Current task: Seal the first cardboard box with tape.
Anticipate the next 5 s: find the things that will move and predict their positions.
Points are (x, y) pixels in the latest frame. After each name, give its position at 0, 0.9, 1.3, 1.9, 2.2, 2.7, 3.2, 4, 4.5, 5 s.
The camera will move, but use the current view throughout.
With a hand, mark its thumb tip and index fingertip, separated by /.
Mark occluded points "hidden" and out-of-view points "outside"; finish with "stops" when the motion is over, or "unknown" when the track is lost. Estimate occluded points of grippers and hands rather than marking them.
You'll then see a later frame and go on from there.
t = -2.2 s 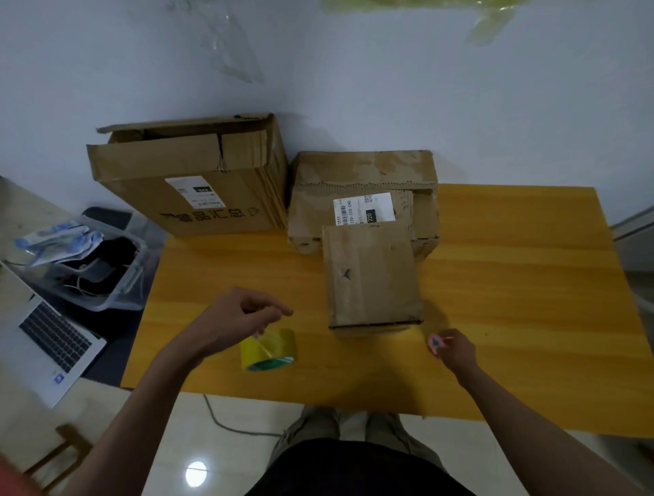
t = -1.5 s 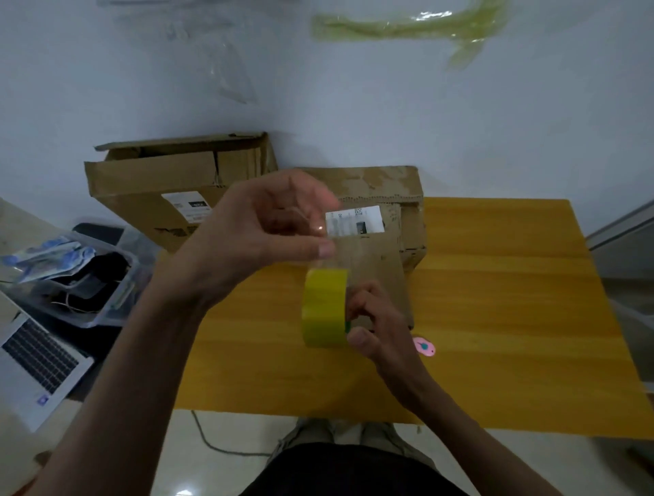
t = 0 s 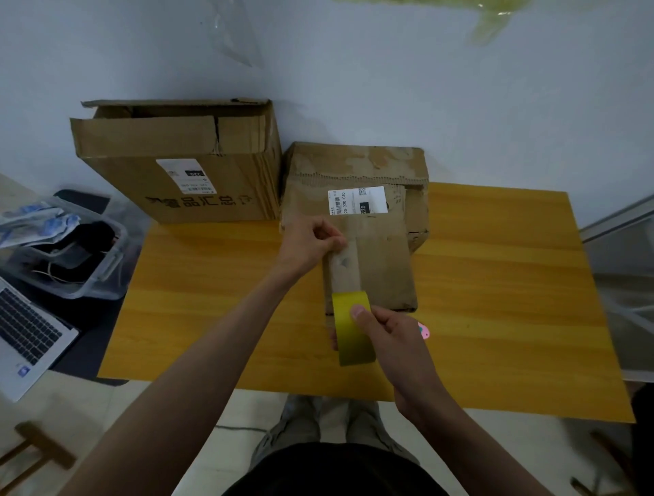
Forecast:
small brown cardboard box: (372, 266) (368, 264) (369, 267) (364, 286) (350, 281) (316, 282) (313, 279) (345, 282) stops
yellow tape roll: (354, 327) (344, 329) (347, 332) (361, 344) (379, 330) (391, 314) (385, 317) (320, 315) (304, 307) (431, 302)
left hand: (344, 243)/(337, 241) (340, 247)/(325, 205) (329, 296)/(347, 259) (318, 313)/(404, 275) (329, 333)/(399, 269) (333, 330)/(362, 256) (331, 326)/(355, 252) (299, 336)/(289, 258) (308, 335)/(308, 276) (305, 334)/(312, 276)
right hand: (358, 305)/(340, 321) (342, 299)/(330, 322) (351, 305)/(333, 320) (360, 316)/(351, 330) (364, 326)/(374, 325) (407, 327)/(396, 304) (396, 321)/(393, 312) (336, 311)/(339, 293) (318, 309)/(319, 288) (459, 316)/(442, 284)

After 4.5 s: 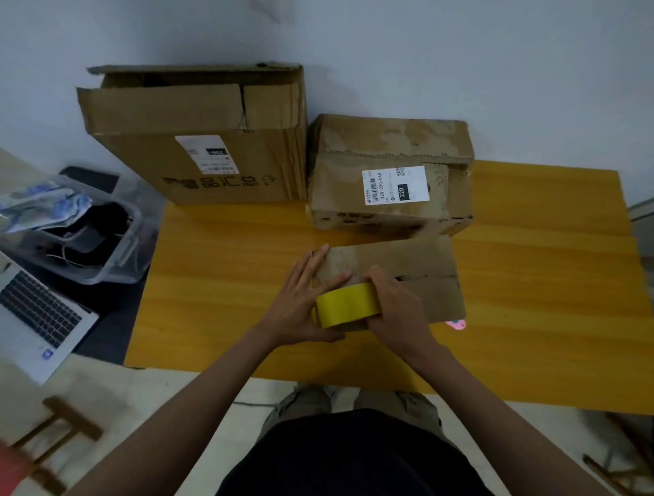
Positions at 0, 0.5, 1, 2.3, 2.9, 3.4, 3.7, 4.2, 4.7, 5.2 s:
small brown cardboard box: (390, 282) (388, 282) (391, 278) (398, 275) (401, 271) (453, 274) (428, 269) (393, 271) (400, 275) (418, 275)
yellow tape roll: (347, 305) (482, 297) (480, 295) (509, 304) (481, 312) (517, 273) (411, 281) (361, 292) (472, 284) (496, 294)
left hand: (346, 331)/(345, 267) (343, 329)/(349, 268) (355, 333)/(335, 270) (456, 322)/(434, 259) (443, 326)/(457, 240) (451, 322)/(447, 213) (397, 324)/(363, 229) (366, 320)/(366, 246) (370, 320)/(374, 254) (388, 321)/(390, 255)
right hand: (363, 306)/(363, 283) (513, 313)/(497, 280) (504, 300)/(493, 280) (528, 309)/(514, 283) (495, 324)/(496, 301) (545, 264)/(521, 250) (439, 284)/(425, 250) (389, 300)/(378, 269) (501, 297)/(488, 256) (521, 296)/(506, 260)

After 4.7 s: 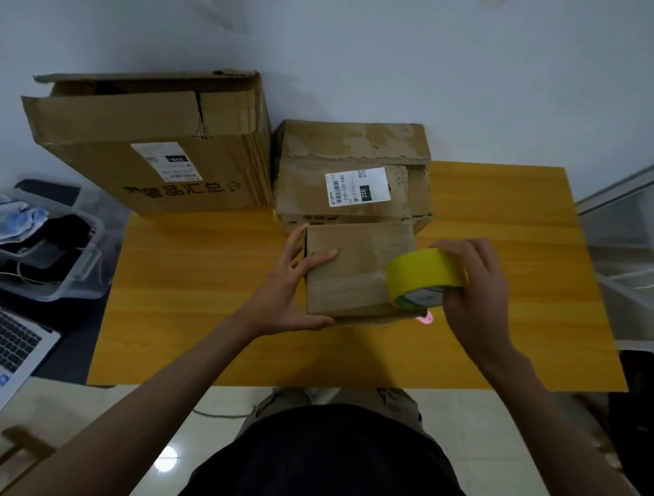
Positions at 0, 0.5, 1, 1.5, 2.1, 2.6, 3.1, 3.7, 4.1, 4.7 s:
small brown cardboard box: (361, 272) (375, 271) (377, 269) (329, 269) (331, 287) (333, 286) (332, 284) (333, 286) (331, 286) (326, 286)
yellow tape roll: (425, 276) (447, 284) (471, 290) (422, 287) (287, 303) (289, 301) (330, 296) (437, 311) (427, 309) (422, 312)
left hand: (334, 317)/(335, 253) (351, 317)/(350, 253) (348, 318)/(350, 252) (299, 322)/(295, 253) (267, 330)/(264, 287) (293, 329)/(294, 254) (287, 325)/(297, 260) (289, 325)/(300, 262) (291, 325)/(298, 261) (417, 344)/(410, 272)
right hand: (452, 286)/(438, 248) (470, 285)/(454, 251) (499, 304)/(487, 274) (429, 288)/(433, 265) (296, 305)/(303, 291) (299, 306)/(305, 283) (340, 308)/(335, 277) (464, 328)/(447, 301) (449, 318)/(435, 301) (436, 318)/(429, 303)

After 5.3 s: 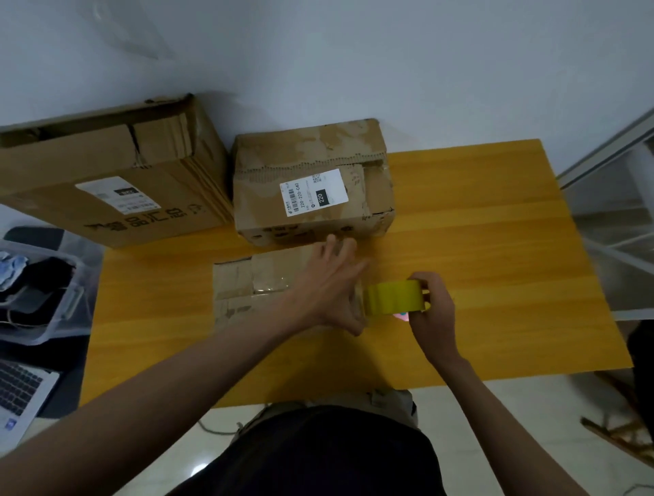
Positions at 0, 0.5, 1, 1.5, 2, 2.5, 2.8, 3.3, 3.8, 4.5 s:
small brown cardboard box: (286, 289) (319, 279) (308, 274) (322, 274) (314, 275) (293, 278) (294, 276) (299, 303) stops
yellow tape roll: (394, 298) (288, 308) (308, 301) (402, 285) (420, 291) (387, 280) (387, 280) (387, 280) (398, 267) (400, 255)
small pink cutter: (402, 316) (402, 316) (402, 316) (402, 316) (402, 316) (399, 311) (391, 315) (448, 284) (376, 277) (362, 263)
left hand: (365, 332)/(365, 262) (295, 342)/(295, 257) (291, 334)/(296, 257) (299, 327)/(308, 253) (285, 332)/(294, 258) (267, 336)/(266, 260) (268, 347)/(266, 260) (395, 257)/(387, 250) (400, 262)/(387, 269) (395, 254)/(382, 262)
right hand: (412, 301)/(408, 280) (306, 314)/(306, 286) (330, 308)/(322, 275) (433, 291)/(411, 261) (441, 295)/(431, 280) (392, 318)/(401, 303) (396, 320)/(398, 304) (445, 284)/(437, 288) (376, 276)/(383, 257) (365, 261)/(370, 262)

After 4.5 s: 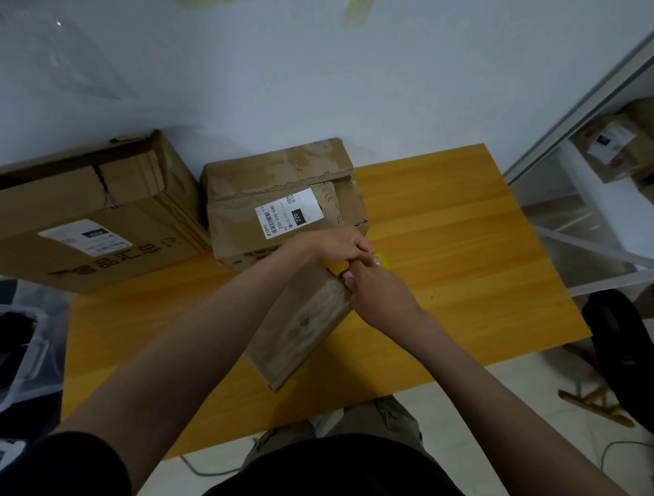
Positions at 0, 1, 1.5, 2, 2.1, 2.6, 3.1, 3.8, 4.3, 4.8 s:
yellow tape roll: (378, 263) (380, 266) (363, 239) (351, 226) (354, 227) (354, 225) (364, 218) (355, 229) stops
small pink cutter: (347, 275) (423, 261) (406, 258) (404, 249) (405, 250) (404, 246) (422, 235) (417, 249) (420, 253) (425, 255)
left hand: (376, 263)/(365, 272) (399, 258)/(388, 262) (367, 229)/(357, 215) (336, 205)/(345, 203) (338, 208)/(347, 204) (353, 208)/(351, 206) (330, 185)/(331, 189) (370, 218)/(365, 195) (369, 218)/(362, 202) (365, 202)/(365, 187)
right hand: (350, 273)/(354, 273) (404, 278)/(394, 247) (376, 261)/(388, 264) (372, 254)/(379, 252) (373, 255)/(380, 253) (370, 251)/(378, 248) (386, 236)/(392, 236) (377, 252)/(381, 250) (382, 254)/(382, 252) (384, 257)/(386, 256)

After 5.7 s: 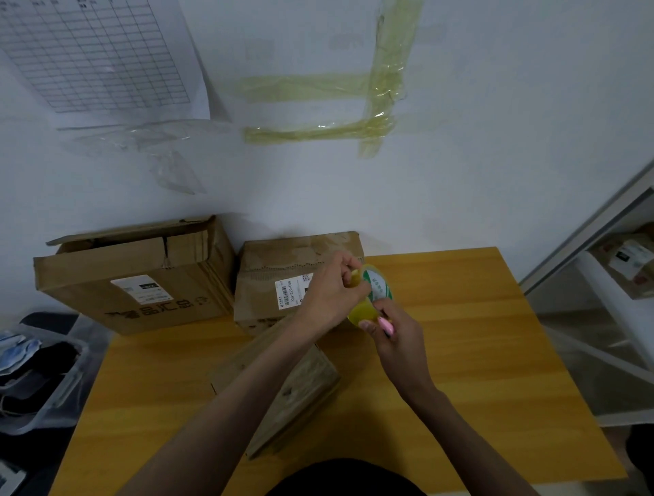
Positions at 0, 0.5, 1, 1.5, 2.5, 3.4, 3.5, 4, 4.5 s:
small pink cutter: (385, 325) (387, 326) (389, 323) (388, 322) (396, 324) (384, 310) (391, 306) (400, 302) (395, 313)
left hand: (366, 281)/(361, 267) (366, 276)/(366, 268) (363, 263)/(362, 266) (349, 265)/(357, 269) (354, 280)/(344, 276) (337, 282)/(349, 284) (350, 288)/(362, 288) (352, 279)/(345, 255) (354, 278)/(355, 256)
right hand: (360, 319)/(362, 317) (362, 318)/(365, 314) (363, 316)/(366, 314) (362, 322)/(366, 317) (369, 321)/(371, 321) (367, 304)/(361, 302) (374, 300)/(368, 293) (382, 299)/(370, 283) (377, 307)/(367, 283)

